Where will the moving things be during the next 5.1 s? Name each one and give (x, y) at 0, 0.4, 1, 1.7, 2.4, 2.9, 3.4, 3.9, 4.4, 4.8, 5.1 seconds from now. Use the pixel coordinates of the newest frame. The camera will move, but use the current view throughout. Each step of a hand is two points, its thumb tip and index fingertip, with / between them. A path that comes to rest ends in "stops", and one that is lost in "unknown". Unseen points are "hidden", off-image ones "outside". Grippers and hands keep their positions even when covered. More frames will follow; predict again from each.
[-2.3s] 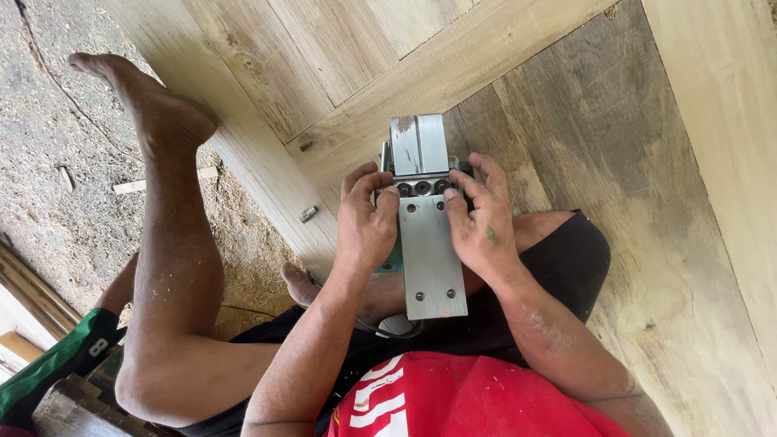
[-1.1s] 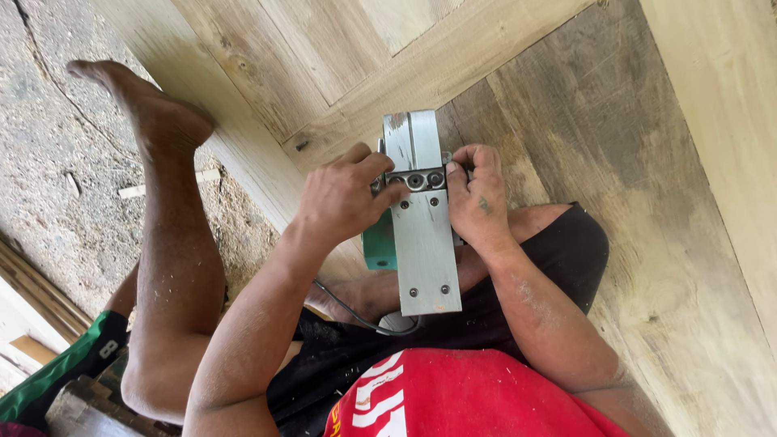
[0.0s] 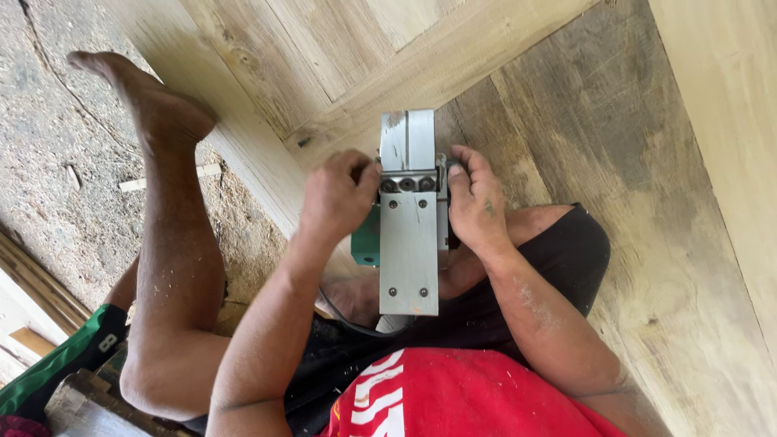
left hand: (374, 166)/(370, 168) (376, 180)/(379, 174) (380, 186)/(384, 182) (379, 183)/(378, 185) (398, 187)/(385, 188) (387, 177)/(370, 188) (382, 181)/(371, 182) (397, 186)/(379, 179) (391, 187)/(384, 185) (377, 194)/(392, 184) (390, 184)/(382, 180)
right hand: (456, 167)/(456, 151) (448, 185)/(451, 177) (451, 205)/(444, 183) (442, 180)/(445, 177) (449, 165)/(455, 159) (441, 174)/(451, 159) (437, 167)/(449, 160) (451, 171)/(448, 156) stops

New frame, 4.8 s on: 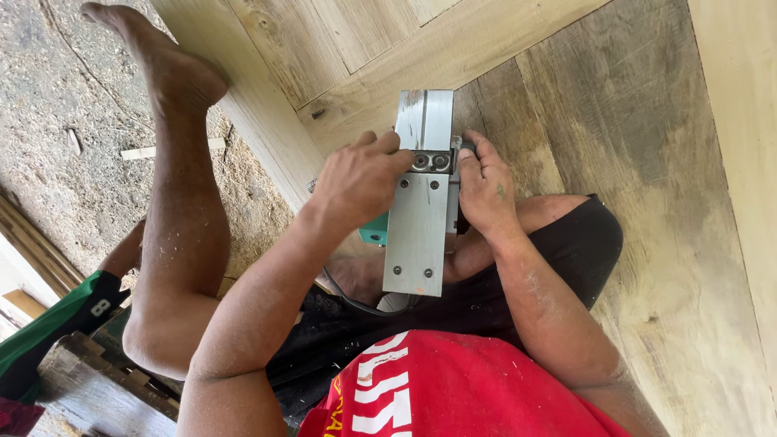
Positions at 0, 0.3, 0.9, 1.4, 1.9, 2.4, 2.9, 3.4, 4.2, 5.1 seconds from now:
green and silver electric planer: (419, 194) (418, 195) (416, 193) (418, 194) (415, 193) (416, 202) (411, 209) (412, 209) (412, 198) (415, 202)
left hand: (393, 171)/(408, 161) (406, 161)/(399, 157) (411, 161)/(387, 161) (411, 156)/(394, 149) (418, 156)/(386, 165) (432, 170)/(446, 156) (438, 170)/(429, 152) (427, 171)/(436, 152) (435, 157)/(421, 164) (457, 163)/(424, 160)

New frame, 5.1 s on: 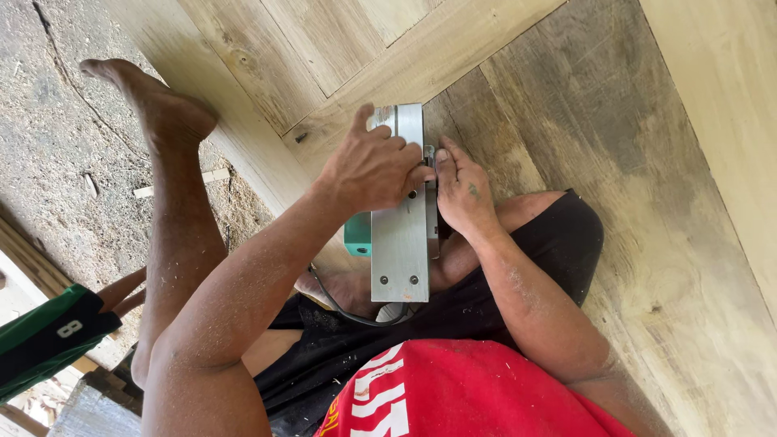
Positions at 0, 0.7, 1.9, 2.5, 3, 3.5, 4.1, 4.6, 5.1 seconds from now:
metal clamp plate with three bolts: hidden hidden (396, 172) (396, 171) (364, 136) (269, 99) (263, 65) (282, 67) (282, 67)
left hand: (434, 170)/(403, 170) (432, 183)/(413, 162) (394, 182)/(363, 166) (386, 168)/(368, 174) (341, 130)/(335, 152) (241, 97)/(273, 119) (271, 53)/(272, 63) (299, 84)/(280, 96) (342, 165)/(349, 163)
right hand: (441, 153)/(441, 140) (440, 153)/(440, 139) (434, 152)/(439, 141) (434, 152)/(437, 142) (432, 153)/(436, 144) (423, 152)/(424, 152) (424, 151)/(429, 148) (424, 151)/(415, 153) (421, 147)/(417, 144)

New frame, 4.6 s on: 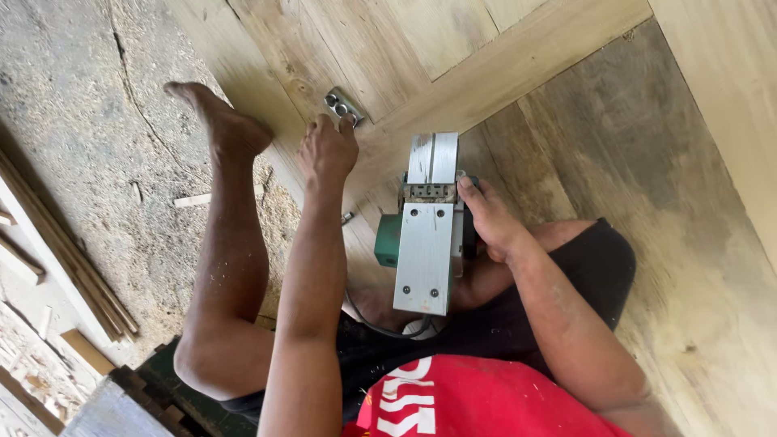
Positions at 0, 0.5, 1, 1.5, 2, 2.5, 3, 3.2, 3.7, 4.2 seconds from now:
green and silver electric planer: (426, 225) (431, 216) (495, 118) (444, 137) (488, 131) (493, 107) (485, 136) (476, 172) (475, 195) (506, 129)
left hand: (348, 109)/(330, 120) (381, 183)/(386, 183) (483, 188)/(469, 133) (391, 148)/(474, 161) (438, 148)/(521, 142) (440, 133)/(507, 141) (448, 225)/(425, 166) (446, 268)/(416, 202) (444, 283)/(409, 194) (519, 195)/(466, 143)
right hand: (461, 174)/(450, 176) (459, 169)/(453, 167) (457, 95)/(532, 52) (455, 96)/(487, 87) (485, 102)/(508, 75) (501, 69)/(521, 53) (578, 147)/(525, 127) (560, 173)/(507, 142) (562, 212)/(509, 185) (548, 110)/(545, 111)

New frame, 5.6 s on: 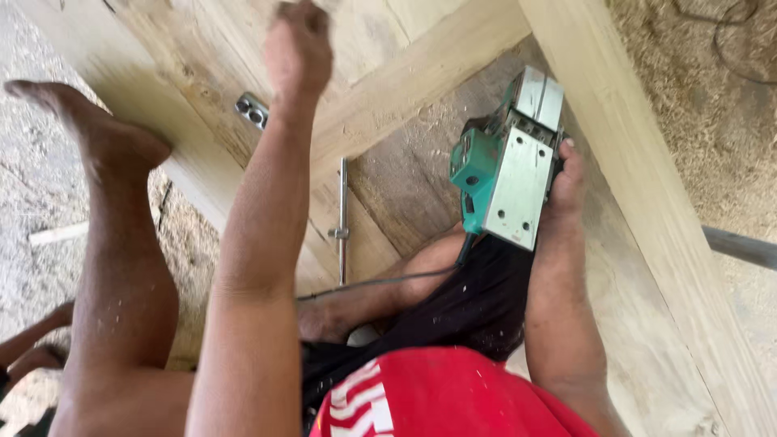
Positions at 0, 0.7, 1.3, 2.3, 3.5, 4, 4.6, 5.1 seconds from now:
green and silver electric planer: (516, 160) (452, 159) (418, 155) (408, 168) stops
flat metal planer blade: hidden (255, 93) (280, 189) (363, 251) (390, 199) (341, 240) (346, 233) (344, 232)
steel sliding T-handle wrench: (342, 221) (342, 221) (342, 221) (342, 221) (346, 218) (289, 256) (281, 277) (318, 290)
left hand: outside (251, 98)/(243, 97) (277, 210)/(265, 206) (345, 254)/(349, 248) (352, 240)/(327, 214) (297, 271)/(287, 242) (298, 271)/(288, 253) (326, 284)/(321, 266)
right hand: (570, 126)/(530, 118) (484, 123)/(483, 112) (434, 120)/(439, 103) (374, 255)/(372, 242) (394, 197)/(388, 197) (345, 234)/(348, 234) (343, 221)/(349, 224) (341, 220)/(347, 223)

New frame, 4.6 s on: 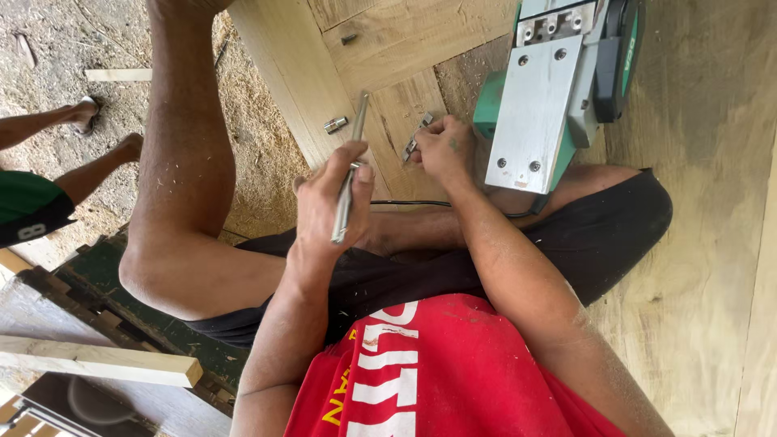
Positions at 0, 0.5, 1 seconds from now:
steel sliding T-handle wrench: (350, 168) (380, 193) (397, 193)
left hand: (368, 166)/(362, 142) (389, 189)/(389, 168) (407, 194)/(404, 169)

